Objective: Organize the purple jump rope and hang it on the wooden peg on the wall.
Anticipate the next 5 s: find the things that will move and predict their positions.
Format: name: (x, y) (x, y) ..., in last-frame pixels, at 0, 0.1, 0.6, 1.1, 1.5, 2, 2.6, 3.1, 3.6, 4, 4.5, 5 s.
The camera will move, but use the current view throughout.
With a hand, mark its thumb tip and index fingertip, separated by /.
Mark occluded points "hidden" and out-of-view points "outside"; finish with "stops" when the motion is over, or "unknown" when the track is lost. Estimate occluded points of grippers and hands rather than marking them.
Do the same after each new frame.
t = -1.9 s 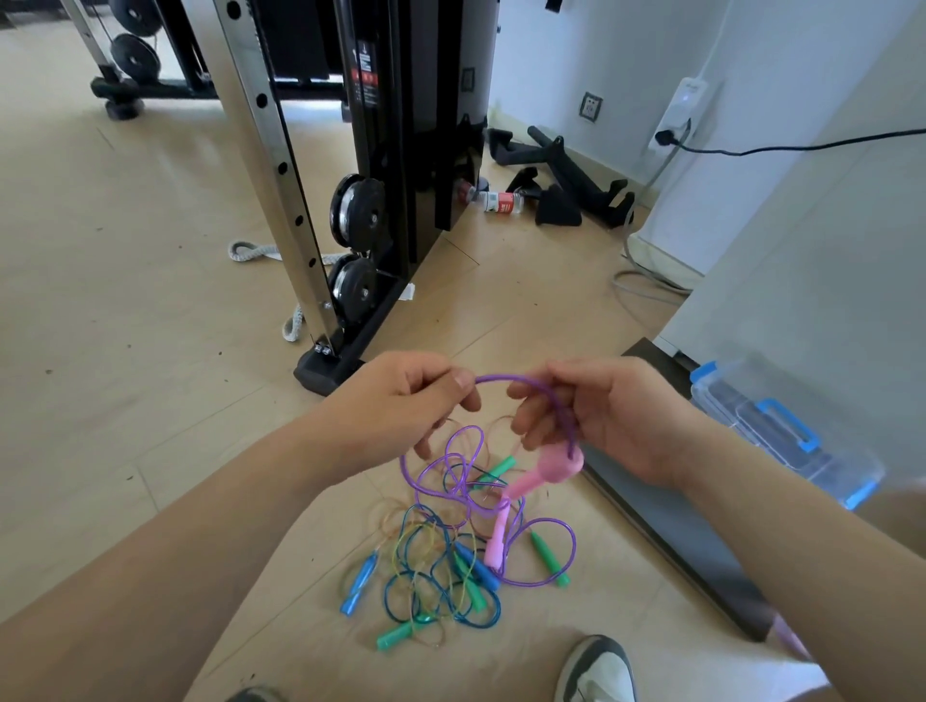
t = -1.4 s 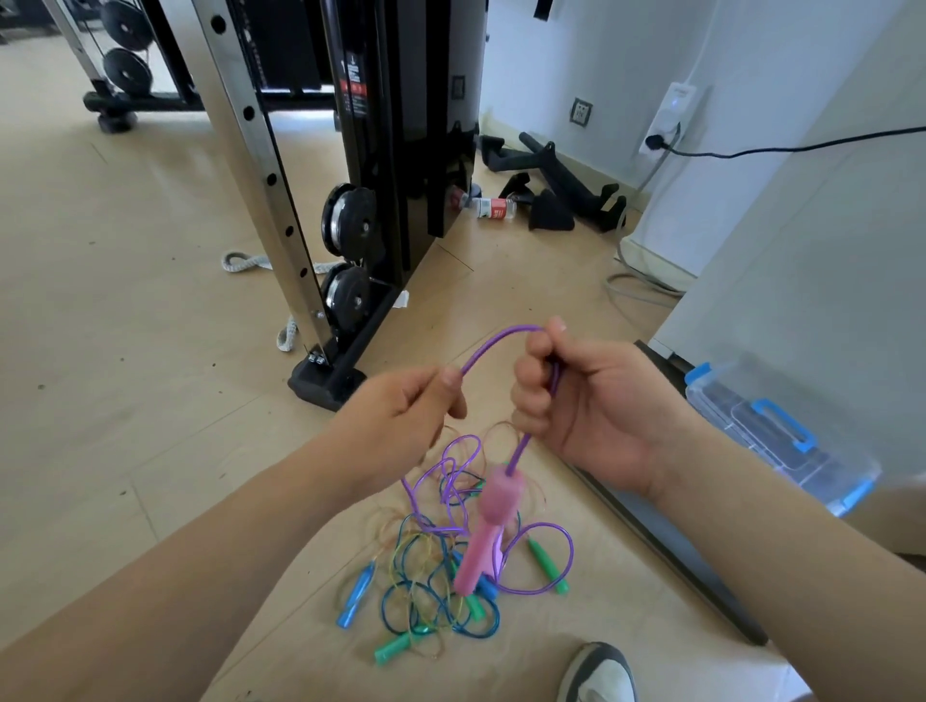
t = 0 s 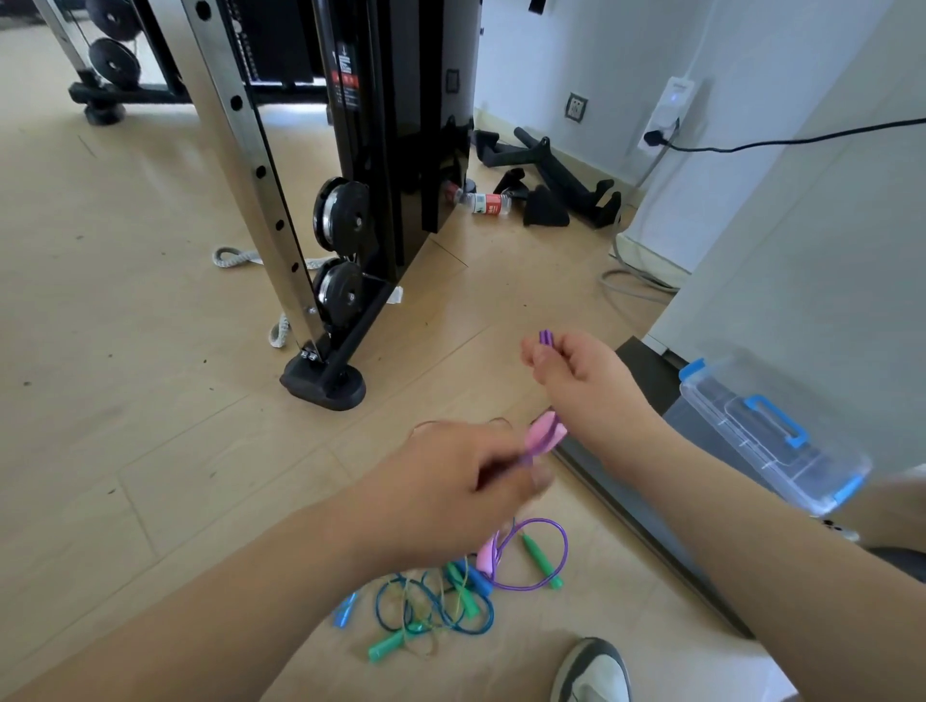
purple jump rope with pink handles: (538, 431) (533, 411) (499, 423) (519, 409) (492, 429) (523, 415) (503, 398) (514, 393) (543, 389) (571, 342) (528, 359) (527, 400)
left hand: (551, 467)/(508, 497) (500, 382)/(490, 419) (457, 399)/(469, 441) (510, 422)/(507, 449) (442, 345)/(451, 361) (519, 442)/(503, 463) (481, 417)/(474, 458) (487, 373)/(477, 368) (494, 391)/(500, 424) (548, 452)/(536, 472) (511, 416)/(535, 419) (466, 366)/(434, 387)
right hand: (540, 350)/(528, 360) (532, 355)/(515, 374) (500, 335)/(483, 364) (514, 351)/(509, 362) (482, 355)/(473, 385) (514, 353)/(515, 371) (502, 338)/(477, 342) (492, 355)/(471, 391) (536, 330)/(519, 347) (547, 332)/(546, 338) (514, 366)/(510, 364) (509, 358)/(535, 391)

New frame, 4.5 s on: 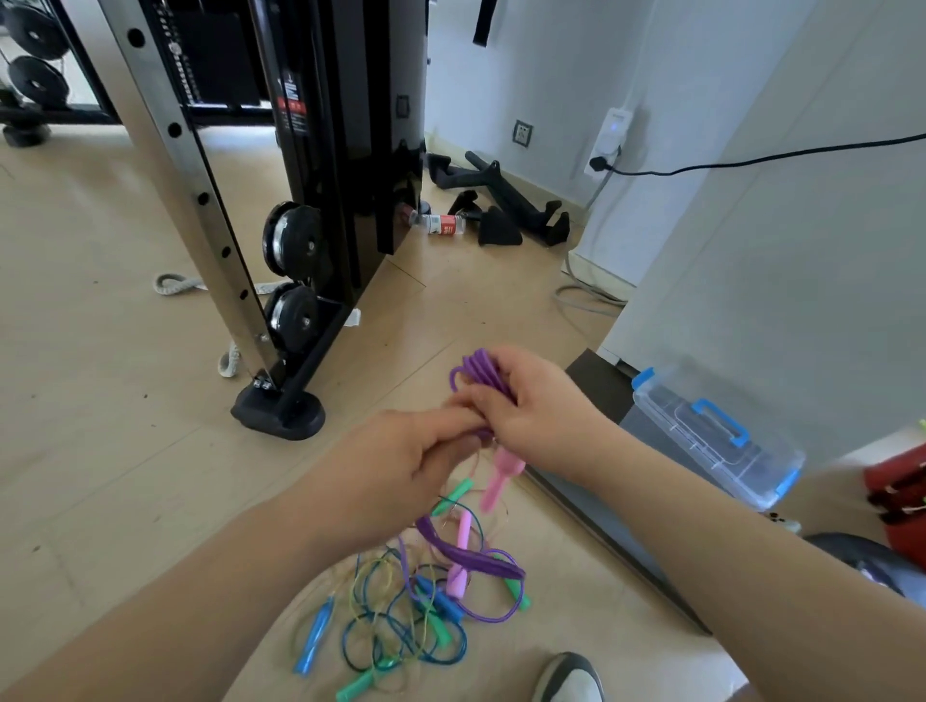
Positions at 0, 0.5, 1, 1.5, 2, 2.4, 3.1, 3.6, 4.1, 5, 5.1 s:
purple jump rope with pink handles: (485, 381) (486, 422) (497, 429) (490, 444) (490, 371) (465, 424) (474, 436) (500, 376) (454, 437) (449, 431) (444, 440)
left hand: (471, 438)/(495, 440) (423, 391)/(392, 414) (444, 419)/(429, 353) (434, 414)/(453, 412) (490, 455)/(480, 470) (440, 396)/(450, 371) (433, 387)/(467, 385) (505, 495)/(483, 512) (412, 376)/(416, 403) (432, 377)/(425, 388) (417, 366)/(409, 391)
right hand: (472, 388)/(468, 385) (466, 380)/(493, 413) (485, 375)/(493, 419) (468, 395)/(476, 425) (469, 376)/(475, 385) (450, 366)/(439, 415) (450, 409)/(429, 431) (484, 386)/(477, 391) (432, 395)/(429, 431) (438, 373)/(421, 438) (424, 382)/(414, 434)

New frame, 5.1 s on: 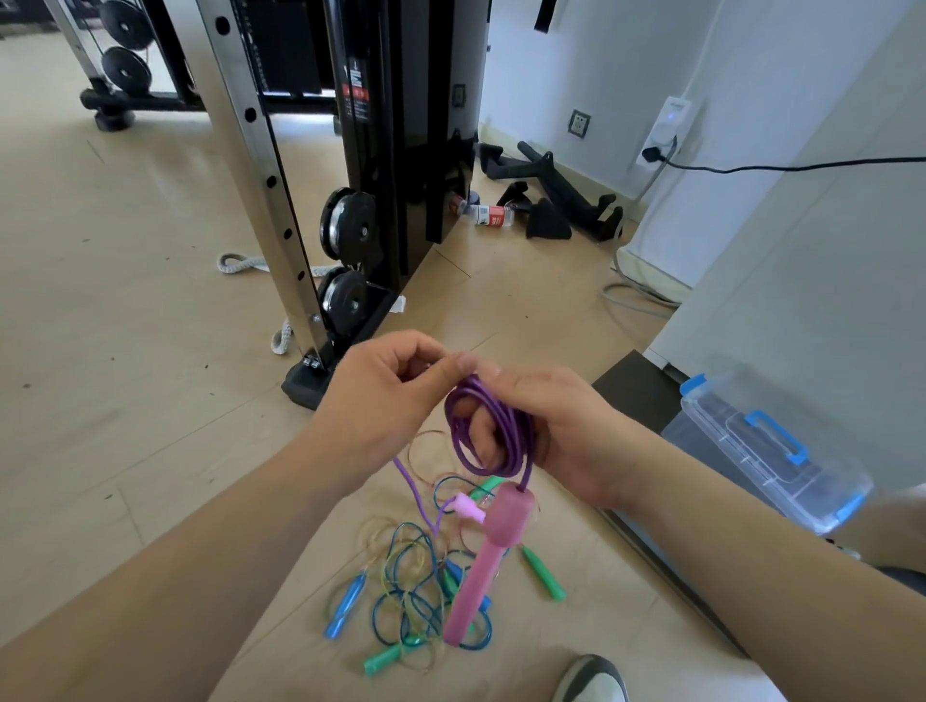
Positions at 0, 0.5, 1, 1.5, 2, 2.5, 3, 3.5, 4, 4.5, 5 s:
purple jump rope with pink handles: (492, 428) (567, 371) (500, 430) (559, 387) (517, 422) (510, 460) (573, 433) (565, 402) (577, 408) (526, 435) (516, 444)
left hand: (470, 353)/(459, 377) (544, 527)/(535, 546) (469, 359)/(455, 394) (503, 518)/(513, 511) (508, 420)/(502, 418) (457, 411)/(504, 389) (552, 416)/(576, 399) (546, 383)/(562, 364) (507, 398)/(527, 385) (477, 332)/(484, 298) (474, 330)/(486, 339)
right hand: (476, 370)/(462, 420) (544, 356)/(535, 369) (486, 387)/(487, 425) (559, 348)/(539, 360) (489, 392)/(499, 425) (494, 457)/(508, 464) (553, 415)/(557, 386) (564, 381)/(563, 382) (573, 372)/(574, 387) (516, 388)/(527, 413) (505, 399)/(501, 384)

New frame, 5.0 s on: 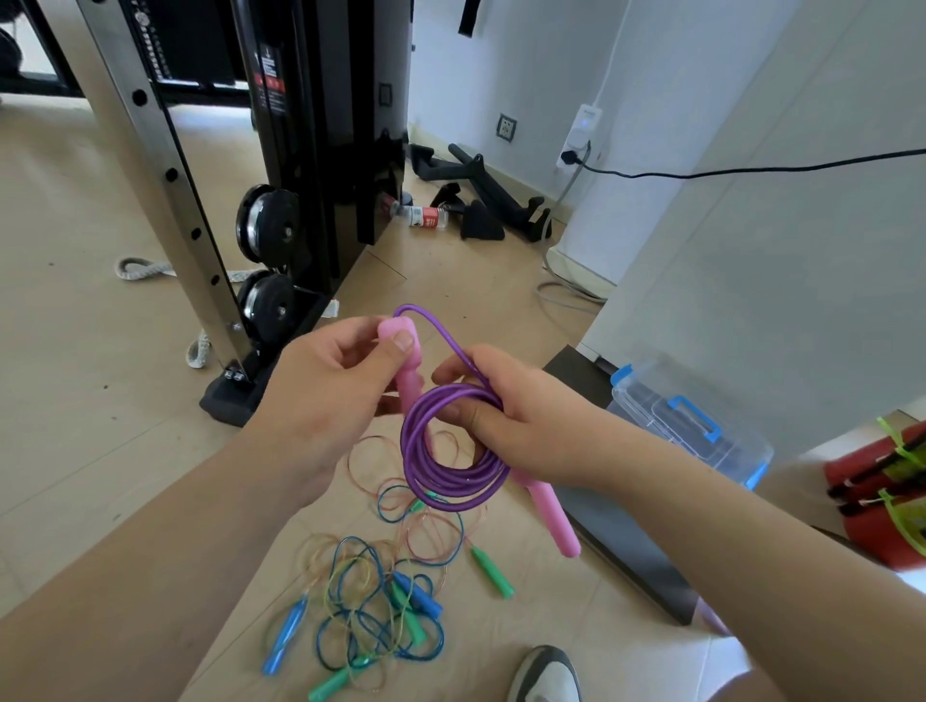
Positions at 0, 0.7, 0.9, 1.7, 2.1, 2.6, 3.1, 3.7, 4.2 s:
purple jump rope with pink handles: (454, 446) (455, 449) (453, 439) (459, 410) (468, 416) (450, 421) (451, 421) (452, 421) (459, 421)
left hand: (406, 330)/(419, 339) (377, 356)/(389, 305) (398, 355)/(396, 325) (461, 429)/(470, 381) (465, 443)/(473, 387) (441, 456)/(459, 394) (422, 451)/(416, 340) (434, 462)/(453, 399) (453, 490)/(436, 419)
right hand: (441, 401)/(437, 385) (439, 407)/(443, 423) (440, 392)/(445, 406) (450, 376)/(464, 367) (468, 369)/(471, 372) (446, 377)/(445, 398) (448, 385)/(434, 389) (451, 385)/(456, 408) (449, 398)/(462, 396)

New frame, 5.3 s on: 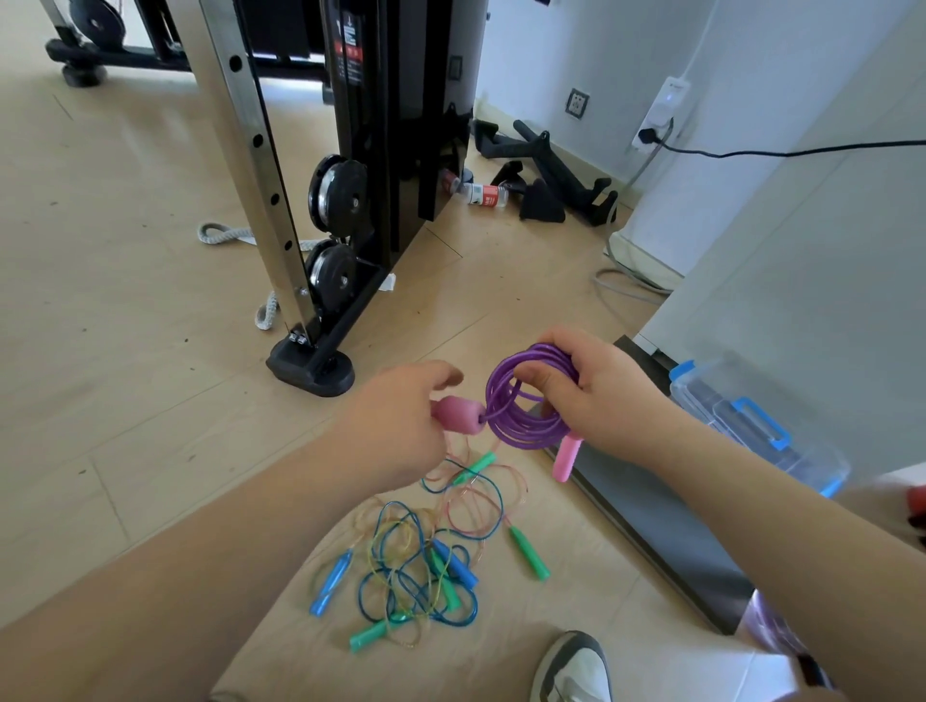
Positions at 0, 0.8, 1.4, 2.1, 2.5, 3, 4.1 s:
purple jump rope with pink handles: (528, 398) (517, 434) (454, 396) (501, 422) (487, 413) (486, 405) (489, 404)
left hand: (440, 422)/(462, 381) (512, 429)/(531, 406) (453, 397)/(456, 382) (510, 442)/(505, 419) (506, 411)/(495, 399) (503, 419)/(495, 387) (518, 413)/(490, 395)
right hand: (520, 361)/(528, 369) (503, 418)/(513, 388) (532, 454)/(542, 459) (510, 399)/(514, 392) (510, 395)/(477, 364) (509, 397)/(510, 364) (515, 429)/(499, 401)

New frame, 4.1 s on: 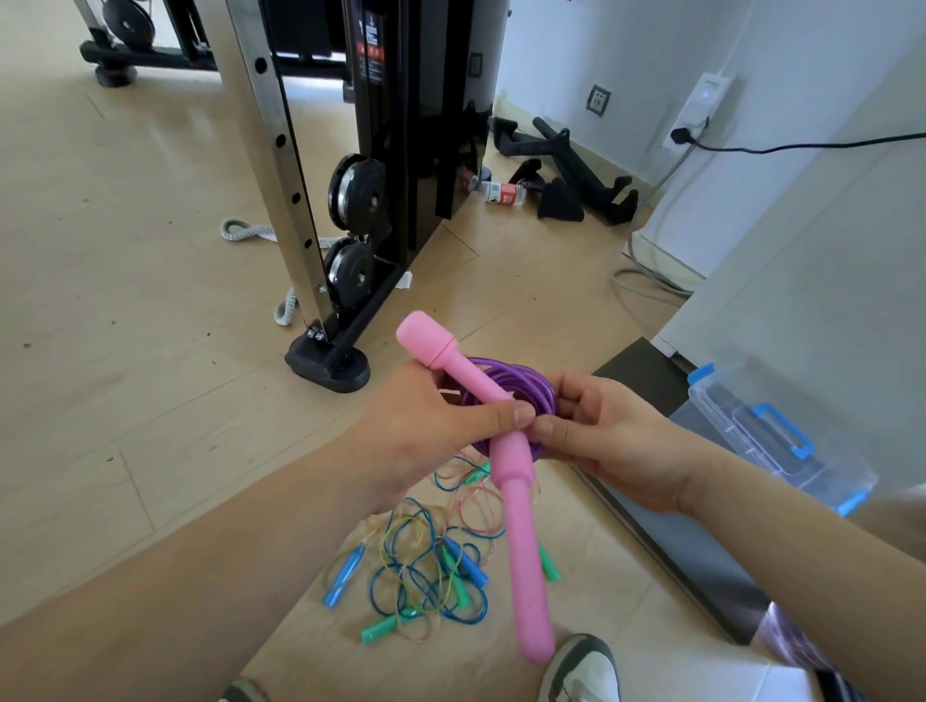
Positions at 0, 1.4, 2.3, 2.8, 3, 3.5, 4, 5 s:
purple jump rope with pink handles: (503, 405) (496, 418) (491, 410) (499, 361) (519, 336) outside hidden outside
left hand: (532, 416)/(504, 397) (467, 422)/(498, 382) (501, 416)/(506, 359) (473, 372)/(498, 315) (498, 346)/(518, 289) outside unknown
right hand: (529, 432)/(513, 403) (497, 428)/(508, 406) (528, 433)/(501, 399) (503, 396)/(495, 366) (511, 306)/(544, 355) outside unknown

